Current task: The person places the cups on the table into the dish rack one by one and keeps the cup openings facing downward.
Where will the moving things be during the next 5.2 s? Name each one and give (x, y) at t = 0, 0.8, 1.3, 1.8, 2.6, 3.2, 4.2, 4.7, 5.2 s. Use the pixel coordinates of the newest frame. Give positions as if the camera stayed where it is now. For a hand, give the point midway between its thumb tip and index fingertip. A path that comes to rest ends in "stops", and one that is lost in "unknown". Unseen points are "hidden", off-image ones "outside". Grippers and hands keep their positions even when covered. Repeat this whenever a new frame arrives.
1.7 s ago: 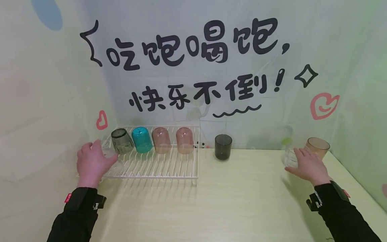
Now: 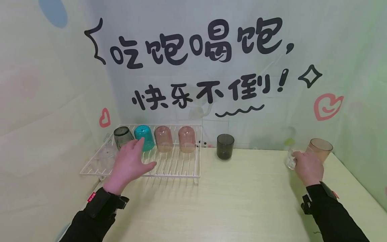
clear faceted glass: (294, 157) (295, 158) (284, 158) (267, 153) (248, 151) (239, 149) (230, 150) stops
left hand: (148, 150) (169, 157) (175, 159) (183, 157) (195, 153) (203, 152) (212, 151) (215, 152) (216, 150)
right hand: (289, 157) (291, 161) (280, 160) (267, 159) (249, 158) (243, 159) (236, 159) stops

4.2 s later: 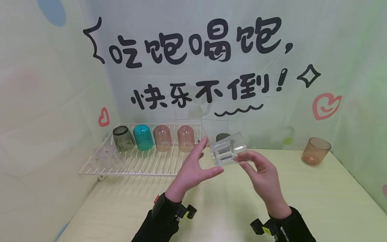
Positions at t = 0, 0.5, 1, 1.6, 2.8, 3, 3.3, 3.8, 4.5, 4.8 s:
clear faceted glass: (229, 149) (227, 150) (228, 150) (226, 150) (218, 149) (215, 148) (211, 148) (202, 148) (188, 149) (181, 150)
left hand: (211, 151) (214, 151) (215, 150) (214, 150) (206, 148) (202, 147) (199, 146) (191, 146) (180, 146) (175, 146)
right hand: (235, 158) (234, 159) (234, 159) (232, 159) (232, 162) (232, 164) (234, 167) (238, 172) (244, 176) (247, 178)

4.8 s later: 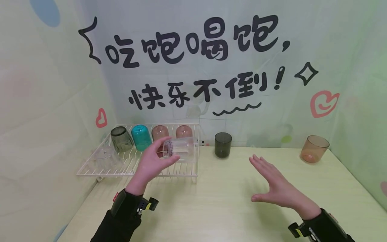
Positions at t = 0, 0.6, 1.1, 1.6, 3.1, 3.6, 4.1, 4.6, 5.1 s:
clear faceted glass: (180, 150) (168, 148) (156, 148) (149, 149) (130, 157) stops
left hand: (174, 146) (164, 143) (154, 143) (144, 143) (135, 151) (135, 151) (136, 151) (137, 146) (141, 144)
right hand: (246, 176) (252, 178) (258, 179) (261, 178) (283, 173) (287, 169) (289, 168) (291, 164) (296, 157)

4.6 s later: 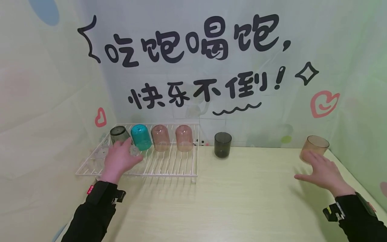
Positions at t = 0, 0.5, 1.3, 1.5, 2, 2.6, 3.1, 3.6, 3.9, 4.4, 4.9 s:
translucent peach-pink cup: (314, 149) (314, 149) (314, 149) (314, 149) (312, 148) (313, 149) (313, 149) (312, 151) (309, 151) (295, 148) (278, 147)
left hand: (136, 146) (140, 144) (156, 149) (162, 152) (171, 156) (183, 161) (189, 165) (193, 169) (194, 169) (198, 168) (200, 164)
right hand: (291, 164) (296, 157) (299, 149) (298, 147) (299, 148) (302, 149) (302, 148) (302, 153) (300, 153) (290, 153) (275, 151)

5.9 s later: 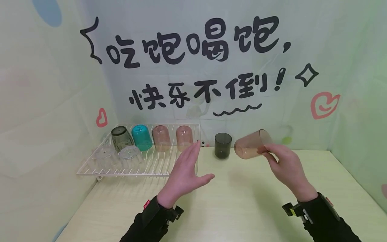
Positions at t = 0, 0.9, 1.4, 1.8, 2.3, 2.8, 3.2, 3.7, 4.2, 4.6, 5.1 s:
translucent peach-pink cup: (253, 145) (238, 141) (232, 143) (229, 144) (226, 146) (223, 145) (218, 143) (208, 143) (200, 144) (190, 147) (180, 148)
left hand: (204, 156) (207, 145) (212, 143) (213, 142) (211, 143) (210, 142) (204, 140) (196, 140) (190, 140) (184, 141) (176, 143)
right hand: (256, 152) (247, 149) (242, 151) (238, 152) (235, 153) (235, 156) (234, 161) (235, 166) (236, 168) (236, 172) (237, 176)

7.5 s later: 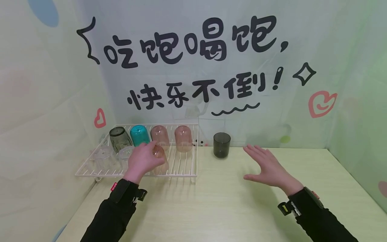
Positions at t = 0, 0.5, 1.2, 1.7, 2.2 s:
left hand: (159, 149) (159, 149) (160, 146) (162, 143) (172, 144)
right hand: (240, 161) (233, 156) (227, 151) (224, 149) (219, 146)

